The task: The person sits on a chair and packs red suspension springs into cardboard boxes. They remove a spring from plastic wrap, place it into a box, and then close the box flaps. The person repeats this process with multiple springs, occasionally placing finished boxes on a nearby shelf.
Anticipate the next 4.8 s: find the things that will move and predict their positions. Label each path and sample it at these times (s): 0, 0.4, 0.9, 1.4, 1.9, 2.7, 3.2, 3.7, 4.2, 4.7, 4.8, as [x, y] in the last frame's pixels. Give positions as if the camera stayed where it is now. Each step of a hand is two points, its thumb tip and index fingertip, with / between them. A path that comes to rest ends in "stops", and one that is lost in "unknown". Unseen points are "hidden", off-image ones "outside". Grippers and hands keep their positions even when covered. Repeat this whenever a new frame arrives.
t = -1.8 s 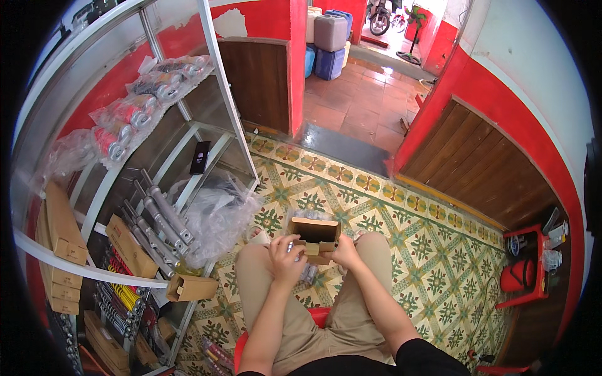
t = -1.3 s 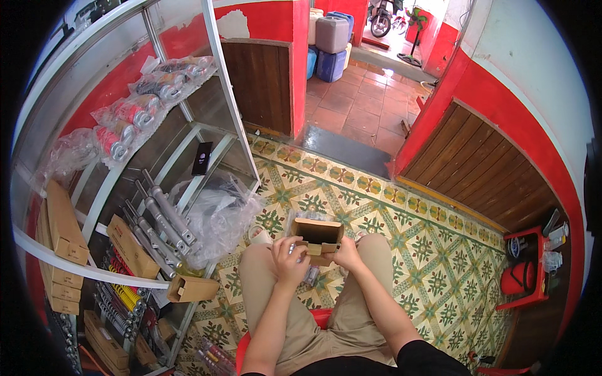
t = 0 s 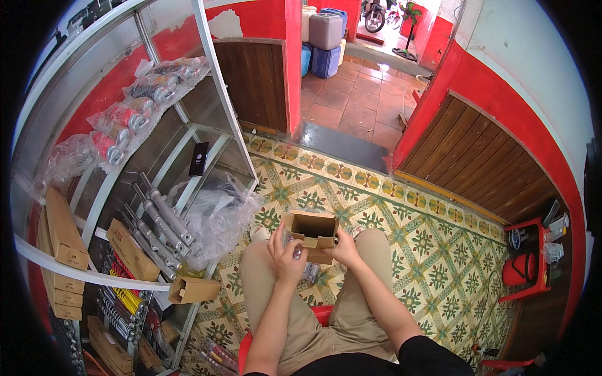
long brown cardboard box: [311, 234] [307, 234] [305, 238] [302, 242] [322, 231] [349, 224] [260, 196] [260, 207] [264, 199] [267, 199] [269, 200]
left hand: [302, 247]/[300, 242] [288, 241]/[279, 232] [274, 234]/[270, 230] [268, 235]/[267, 228] [285, 215]/[290, 207] [322, 236]/[318, 210] [269, 212]/[247, 210] [257, 227]/[241, 225] [256, 228]/[235, 226] stops
right hand: [321, 250]/[327, 229] [321, 251]/[325, 229] [320, 253]/[323, 230] [317, 257]/[318, 237] [321, 251]/[325, 233] [341, 242]/[349, 228] [311, 273]/[317, 270] [310, 279]/[311, 271] [317, 274]/[319, 260] [316, 264]/[329, 260] [318, 266]/[330, 265]

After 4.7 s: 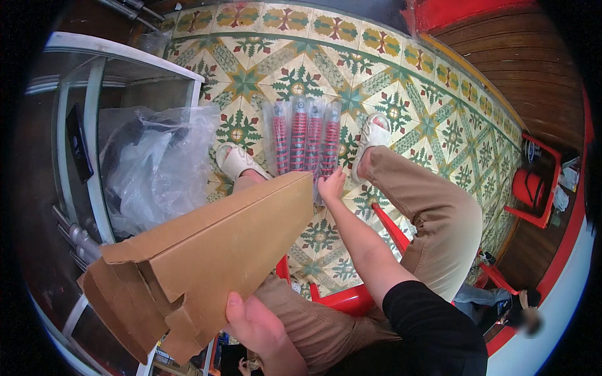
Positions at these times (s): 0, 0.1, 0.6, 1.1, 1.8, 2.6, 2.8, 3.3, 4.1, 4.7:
long brown cardboard box: [216, 249] [222, 246] [231, 231] [230, 243] [232, 231] [365, 300] [363, 297] [372, 301] stops
red suspension spring in plastic wrap: [331, 149] [330, 149] [329, 150] [332, 149] [364, 180] [528, 352] outside outside outside outside
left hand: [228, 297]/[195, 277] [226, 301]/[197, 277] [224, 301]/[191, 281] [241, 296]/[208, 274] [191, 277]/[189, 243] [310, 332]/[308, 304] [314, 332]/[321, 302] outside/[338, 342] [314, 347]/[322, 328] [305, 350]/[299, 338]
right hand: [323, 178]/[339, 167] [325, 177]/[340, 171] [318, 177]/[332, 172] [320, 173]/[325, 168] [344, 177]/[346, 176] [476, 327]/[496, 299] [457, 339]/[466, 318] [422, 349]/[410, 338] [423, 326]/[413, 313] [444, 309]/[461, 269]

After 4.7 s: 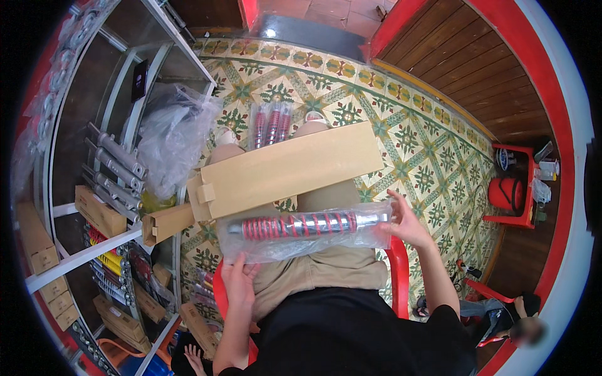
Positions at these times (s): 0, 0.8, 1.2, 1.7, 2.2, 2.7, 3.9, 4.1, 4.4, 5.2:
red suspension spring in plastic wrap: [309, 227] [307, 220] [305, 226] [306, 222] [306, 224] [306, 226] [305, 256] [307, 259] [311, 257] [306, 258]
left hand: [240, 254]/[239, 246] [232, 242]/[231, 232] [229, 253]/[229, 242] [235, 260]/[231, 245] [236, 275]/[239, 266] [234, 275]/[251, 273] [217, 296]/[238, 295] [226, 305]/[243, 305] [233, 298]/[222, 284] [289, 294]/[292, 285]
right hand: [379, 226]/[390, 191] [383, 221]/[377, 221] [384, 225]/[379, 224] [388, 237]/[384, 231] [391, 235]/[386, 219] [394, 232]/[389, 213] [402, 248]/[394, 233] [402, 258]/[395, 250] [405, 256]/[397, 251] [344, 277]/[336, 265]

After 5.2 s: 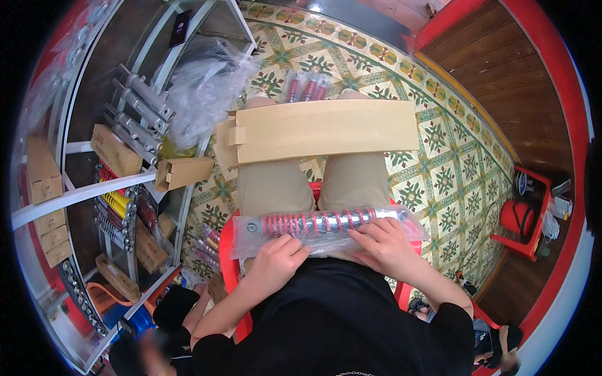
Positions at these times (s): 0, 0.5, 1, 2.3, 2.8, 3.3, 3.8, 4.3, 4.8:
left hand: [300, 258]/[305, 250] [254, 264]/[259, 251] [298, 271]/[307, 243] [279, 259]/[285, 243] [261, 257]/[266, 246] [257, 255]/[262, 240] [243, 238]/[244, 237] [241, 215]/[235, 212] [243, 213]/[236, 210]
right hand: [360, 250]/[355, 235] [369, 254]/[363, 248] [367, 251]/[363, 246] [427, 244]/[425, 238] [410, 235]/[405, 226] [413, 231]/[409, 226] [414, 224]/[410, 223] [413, 212]/[408, 216] [410, 207]/[415, 209]

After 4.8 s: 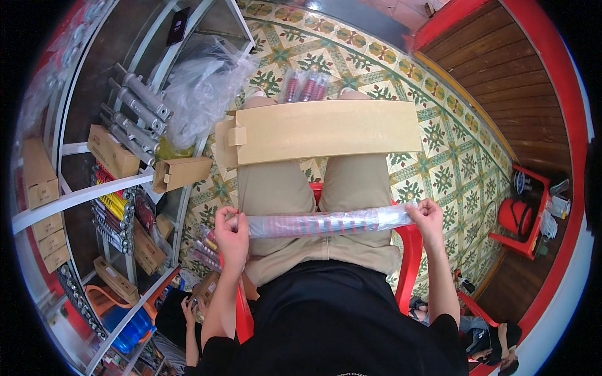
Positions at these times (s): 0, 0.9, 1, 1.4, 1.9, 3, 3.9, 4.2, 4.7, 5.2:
red suspension spring in plastic wrap: [326, 223] [323, 218] [326, 217] [324, 218] [325, 217] [379, 205] [362, 212] [430, 219] [422, 211] [432, 216]
left hand: [243, 215]/[235, 212] [300, 235]/[294, 217] [320, 235]/[318, 210] [301, 237]/[302, 210] [301, 234]/[301, 211] [295, 231]/[288, 205] [317, 206]/[228, 161] [392, 234]/[395, 158] [394, 234]/[403, 173] [407, 223]/[412, 169]
right hand: [411, 207]/[415, 209] [337, 233]/[326, 213] [338, 232]/[327, 212] [341, 232]/[339, 208] [390, 227]/[392, 203] [299, 227]/[295, 202] [357, 256]/[346, 199] [414, 266]/[413, 219] [397, 257]/[398, 223] [408, 249]/[425, 211]

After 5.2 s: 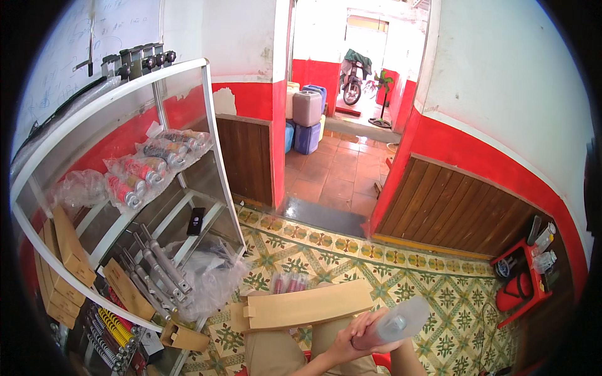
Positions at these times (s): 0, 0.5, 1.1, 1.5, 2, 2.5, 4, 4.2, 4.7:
long brown cardboard box: [309, 305] [309, 305] [309, 305] [309, 305] [306, 307] [270, 289] [325, 309] [329, 307] [337, 309]
red suspension spring in plastic wrap: [384, 331] [384, 328] [382, 323] [381, 326] [384, 323] [390, 323] [425, 270] [425, 263] [410, 267]
left hand: [375, 347]/[365, 314] [378, 346]/[369, 327] [377, 341]/[361, 324] [374, 347]/[362, 326] [290, 321]/[299, 322] [261, 304]/[252, 293] [322, 328]/[304, 309] [322, 327]/[304, 309] [328, 329]/[308, 312]
right hand: [369, 350]/[366, 324] [377, 346]/[394, 291] [361, 339]/[375, 308] [362, 339]/[374, 311] [369, 334]/[382, 308] [374, 333]/[386, 307] [497, 227]/[489, 206] [488, 225]/[485, 202] [437, 239]/[440, 209]

